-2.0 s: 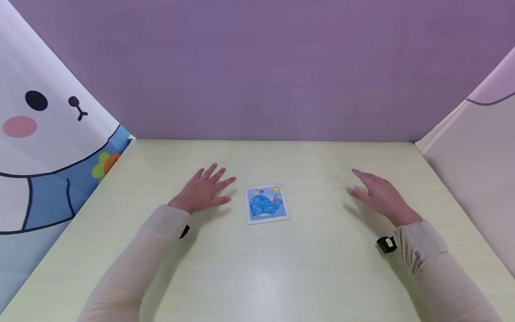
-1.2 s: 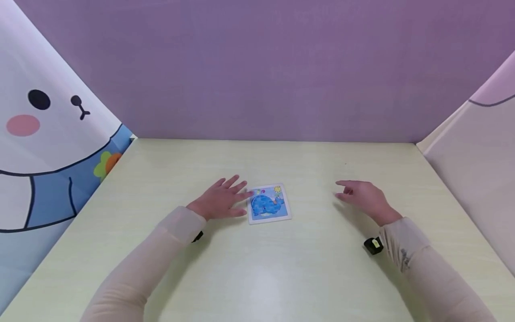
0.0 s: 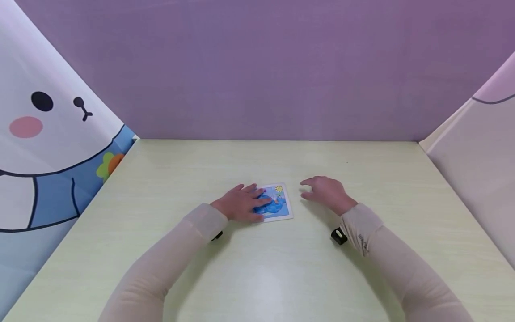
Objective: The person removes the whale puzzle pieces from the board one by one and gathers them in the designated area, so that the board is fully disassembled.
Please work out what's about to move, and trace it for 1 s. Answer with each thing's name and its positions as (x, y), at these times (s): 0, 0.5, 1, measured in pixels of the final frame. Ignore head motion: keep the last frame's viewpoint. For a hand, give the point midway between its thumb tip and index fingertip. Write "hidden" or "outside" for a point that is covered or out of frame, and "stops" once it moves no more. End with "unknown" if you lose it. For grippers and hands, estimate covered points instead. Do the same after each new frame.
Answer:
right hand: (301, 191) (290, 192) (283, 194)

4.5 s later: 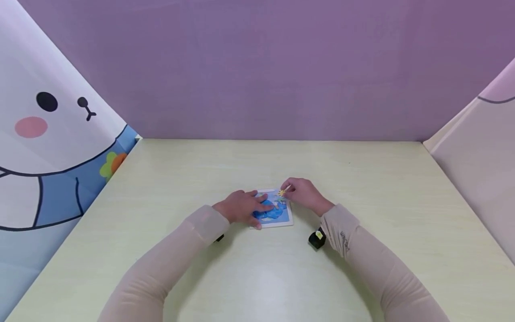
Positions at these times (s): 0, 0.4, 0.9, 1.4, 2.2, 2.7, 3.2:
puzzle piece with yellow sun: (282, 194) (286, 193) (297, 192) (315, 191) (346, 195) (357, 193) (367, 192)
right hand: (281, 193) (286, 190) (298, 187) (316, 186) (347, 189) (358, 187) (370, 186)

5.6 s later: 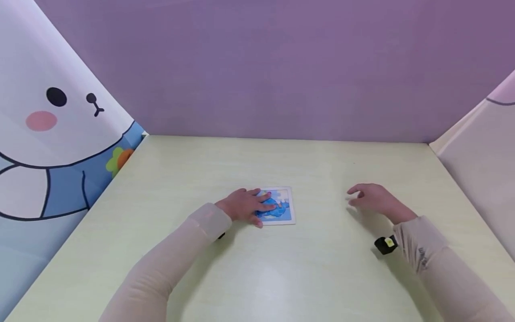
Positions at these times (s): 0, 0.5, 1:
right hand: (347, 199) (312, 204) (292, 207)

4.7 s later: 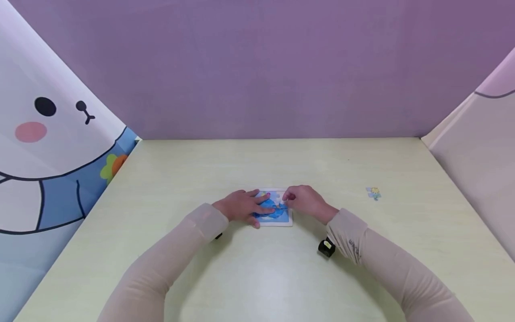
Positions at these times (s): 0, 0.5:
puzzle piece with whale tail: (282, 207) (294, 208)
right hand: (284, 203) (296, 203)

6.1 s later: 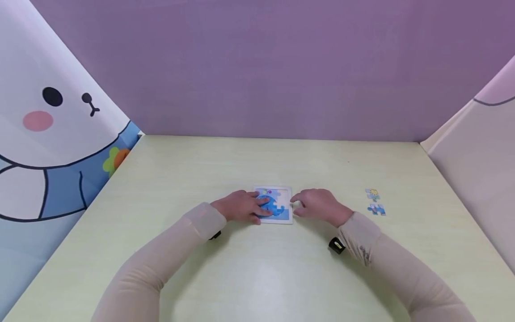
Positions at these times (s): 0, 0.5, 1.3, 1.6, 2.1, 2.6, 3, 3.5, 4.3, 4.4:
right hand: (292, 208) (281, 210) (280, 215) (279, 216) (279, 216) (278, 215) (279, 213) (278, 209) stops

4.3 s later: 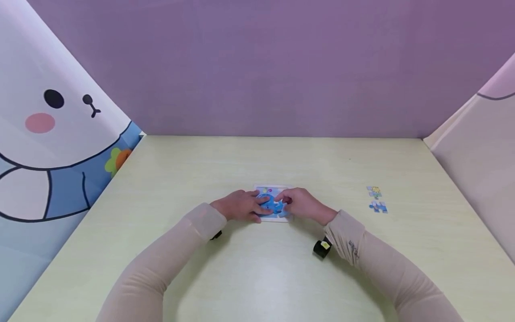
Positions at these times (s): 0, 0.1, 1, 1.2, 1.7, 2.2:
blue corner puzzle piece: (281, 208) (283, 208) (317, 203) (325, 204) (356, 208) (374, 213)
right hand: (280, 206) (281, 206) (314, 200) (323, 200) (353, 204) (372, 208)

